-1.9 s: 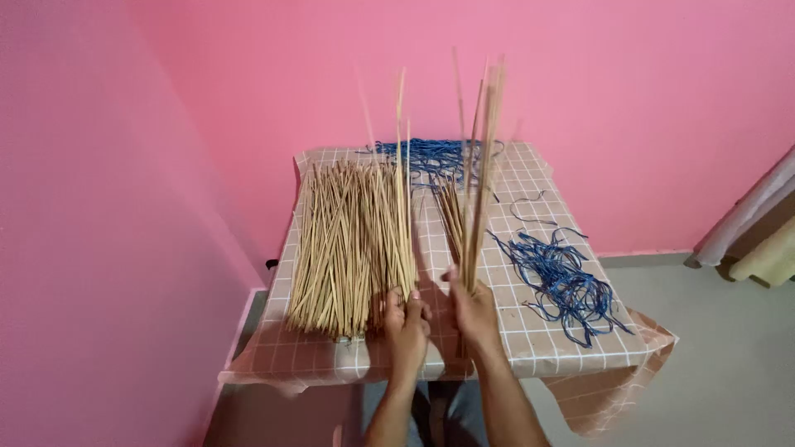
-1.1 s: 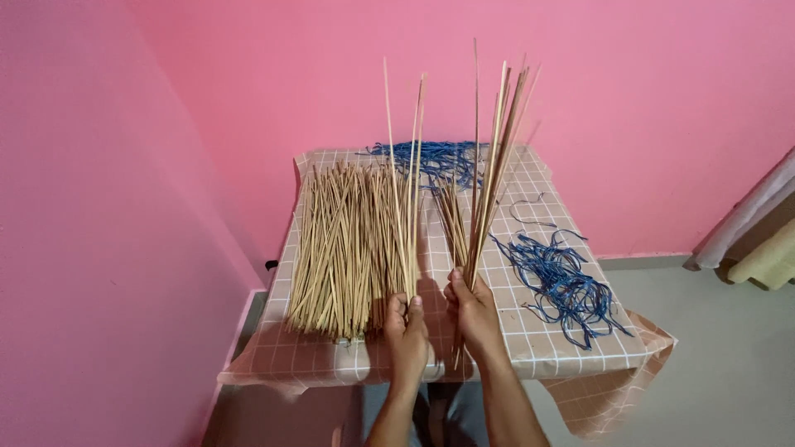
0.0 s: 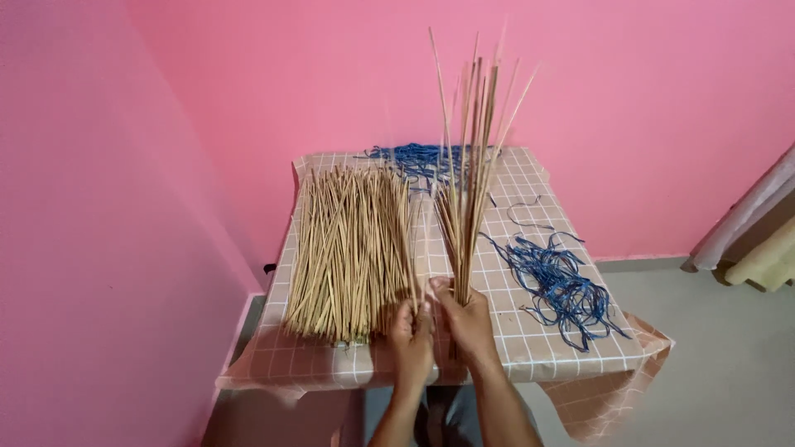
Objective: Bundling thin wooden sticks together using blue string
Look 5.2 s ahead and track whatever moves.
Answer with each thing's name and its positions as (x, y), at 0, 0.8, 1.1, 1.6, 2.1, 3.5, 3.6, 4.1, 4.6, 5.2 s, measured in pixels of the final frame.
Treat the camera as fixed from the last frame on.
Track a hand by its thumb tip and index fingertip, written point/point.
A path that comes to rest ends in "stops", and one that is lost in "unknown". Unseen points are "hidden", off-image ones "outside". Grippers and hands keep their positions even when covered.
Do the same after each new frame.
bundle of thin wooden sticks: (470, 211) (502, 202) (465, 186) (514, 196) (486, 195) (443, 166) (430, 168) (455, 183) (450, 182) (442, 189)
few thin wooden sticks: (411, 236) (428, 216) hidden hidden hidden hidden hidden hidden hidden hidden
left hand: (428, 309)/(432, 306) (439, 311)/(442, 304) (444, 318)/(446, 307) (377, 283)/(376, 283) (353, 281)/(346, 282) (448, 250)/(441, 206) (466, 244)/(457, 219) (477, 234)/(467, 237) (476, 232)/(469, 239) (464, 246)/(459, 268)
right hand: (440, 284)/(433, 282) (455, 273)/(449, 286) (444, 278)/(439, 293) (448, 258)/(442, 281) (432, 285)/(427, 285) (422, 274)/(420, 287) (419, 282)/(418, 287) (422, 291)/(416, 289) (422, 298)/(418, 296) (422, 310)/(423, 312)

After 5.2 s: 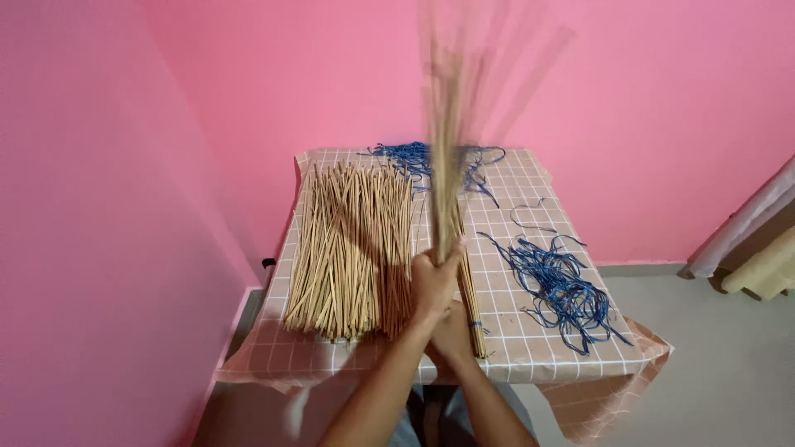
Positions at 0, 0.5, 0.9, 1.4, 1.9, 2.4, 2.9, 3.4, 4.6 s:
bundle of thin wooden sticks: (445, 186) (352, 194) (309, 290) (316, 296) (308, 297) (322, 273) (326, 265) (311, 270) (318, 268)
piece of blue string: hidden hidden hidden (495, 242) (492, 226) (463, 230) (464, 247) (460, 251) (450, 261)
left hand: (466, 244)/(460, 266) (401, 219)/(384, 231) (413, 313)/(432, 268) (428, 286)/(408, 298) (406, 284)/(407, 260) (417, 271)/(425, 214) (403, 260)/(406, 261) (390, 260)/(399, 249) (411, 272)/(413, 270)
right hand: (421, 307)/(422, 309) (426, 299)/(426, 306) (443, 306)/(453, 304) (490, 237)/(494, 233) (487, 221)/(492, 221) (452, 226)/(453, 221) (471, 207)/(456, 216) (495, 267)/(488, 270) (476, 253)/(475, 259)

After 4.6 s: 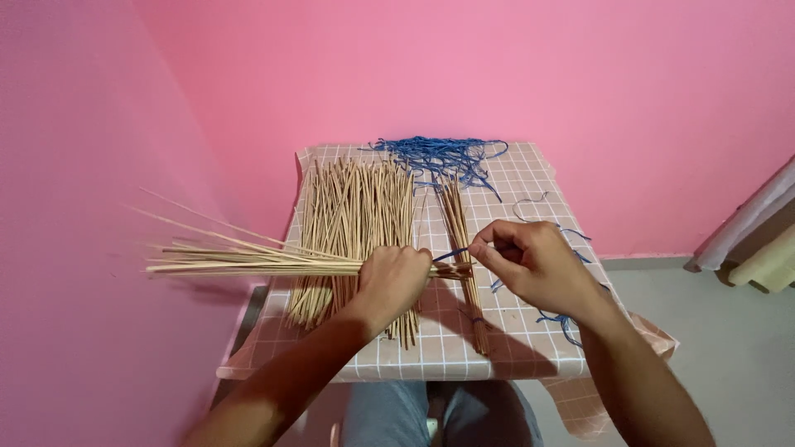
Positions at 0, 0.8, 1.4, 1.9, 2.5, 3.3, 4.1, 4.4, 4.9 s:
bundle of thin wooden sticks: (317, 264) (320, 279) (324, 280) (325, 265) (319, 247) (407, 203) (452, 246) (454, 250) (448, 254)
piece of blue string: (450, 256) (450, 269) (453, 290) (449, 281) (476, 272) (509, 242) (511, 277) (513, 281) (509, 270)
left hand: (411, 268)/(413, 266) (426, 289)/(425, 297) (432, 291)/(426, 298) (429, 269)/(429, 270) (435, 284)/(435, 275) (504, 217)/(500, 218) (510, 295)/(523, 267) (513, 279)/(519, 266) (510, 287)/(503, 290)
right hand: (475, 248)/(474, 254) (455, 259)/(456, 272) (459, 286)/(454, 300) (454, 305)/(451, 301) (472, 285)/(471, 286) (504, 255)/(517, 251) (532, 257)/(526, 246) (517, 267)/(513, 255) (522, 270)/(506, 255)

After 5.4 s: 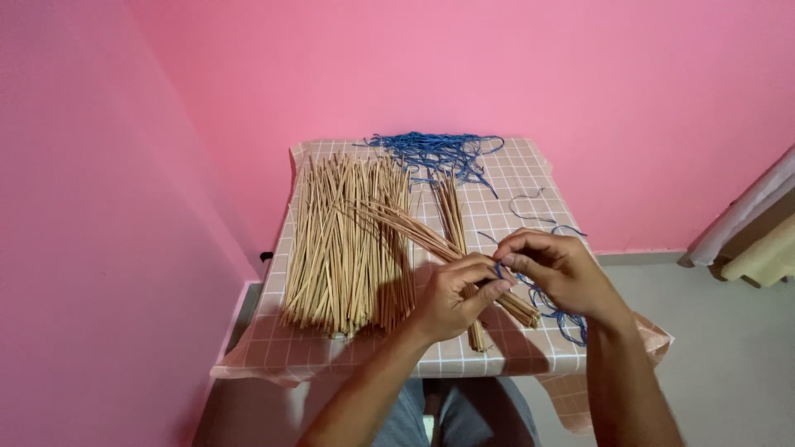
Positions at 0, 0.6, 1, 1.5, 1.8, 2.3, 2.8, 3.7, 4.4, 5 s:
bundle of thin wooden sticks: (445, 251) (440, 249) (440, 256) (440, 257) (442, 255) (442, 257) (437, 256) (456, 261) (490, 238) (470, 253)
piece of blue string: (502, 272) (492, 280) (494, 298) (494, 301) (497, 295) (489, 295) (484, 298) (512, 322) (504, 305) (485, 314)
left hand: (505, 288)/(510, 281) (491, 267)/(487, 270) (495, 291)/(491, 287) (493, 296)/(492, 289) (488, 293)/(486, 288) (486, 297)/(485, 289) (473, 296)/(475, 295) (460, 325)/(452, 298) (428, 318)/(424, 301) (422, 277)/(402, 260)
right hand: (507, 266)/(494, 259) (512, 270)/(515, 242) (515, 303)/(501, 270) (511, 304)/(502, 305) (510, 293)/(503, 294) (497, 283)/(487, 285) (495, 274)/(484, 299) (507, 309)/(487, 295) (495, 307)/(505, 263) (487, 306)/(500, 279)

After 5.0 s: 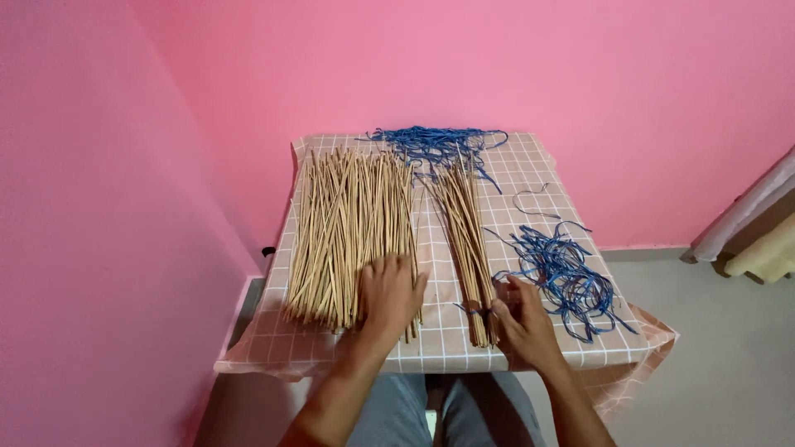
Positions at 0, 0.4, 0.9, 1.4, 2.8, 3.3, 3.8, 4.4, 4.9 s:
bundle of thin wooden sticks: hidden (383, 236) (374, 236) (344, 224) (457, 183) (495, 164) (430, 215) (400, 220) (363, 241)
few thin wooden sticks: hidden hidden hidden hidden hidden hidden hidden (449, 220) (475, 221)
left hand: (428, 275)/(408, 258) (392, 268)/(376, 248) (379, 247)/(374, 235) (360, 248)/(344, 238) (468, 278)/(466, 279) (471, 287)/(466, 292) (436, 303)/(444, 311) (434, 313)/(438, 315) (409, 304)/(420, 307)
right hand: (493, 304)/(506, 277) (507, 302)/(514, 285) (508, 304)/(512, 291) (512, 301)/(511, 292) (416, 238)/(432, 256) (458, 189)/(465, 222) (465, 259)/(448, 263) (443, 300)/(437, 302) (487, 287)/(477, 290)

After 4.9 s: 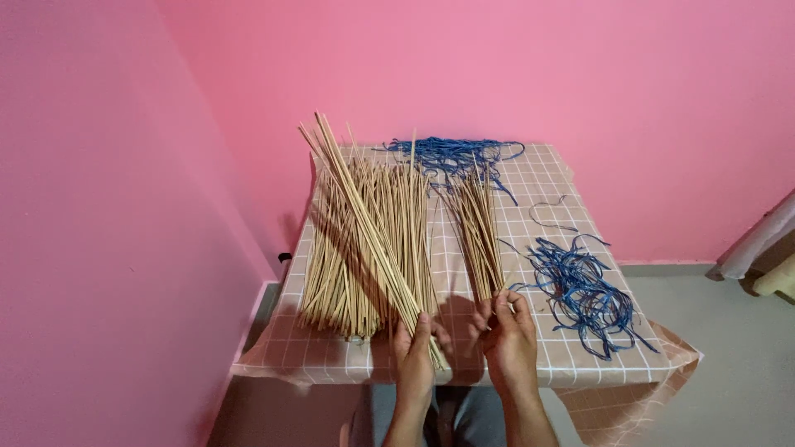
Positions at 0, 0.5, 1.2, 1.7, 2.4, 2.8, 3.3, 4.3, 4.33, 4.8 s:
bundle of thin wooden sticks: (376, 248) (417, 235) (418, 235) (408, 248) (412, 253) (412, 246) (413, 259) (418, 242) (419, 241) (406, 237)
few thin wooden sticks: (488, 230) (475, 225) (483, 232) (496, 232) (498, 232) (531, 236) (479, 226) (498, 220) (499, 220) (533, 219)
left hand: (422, 311)/(433, 315) (446, 328)/(446, 320) (453, 332)/(449, 329) (438, 322)/(446, 326) (443, 335)/(448, 331) (436, 324)/(445, 325) (439, 329)/(448, 328) (445, 308)/(450, 314) (444, 310)/(450, 312) (430, 304)/(436, 316)
right hand: (500, 297)/(490, 299) (455, 308)/(446, 310) (463, 313)/(455, 310) (476, 304)/(462, 315) (471, 309)/(461, 321) (490, 293)/(474, 301) (458, 308)/(448, 311) (456, 291)/(448, 298) (458, 289)/(451, 297) (497, 278)/(485, 279)

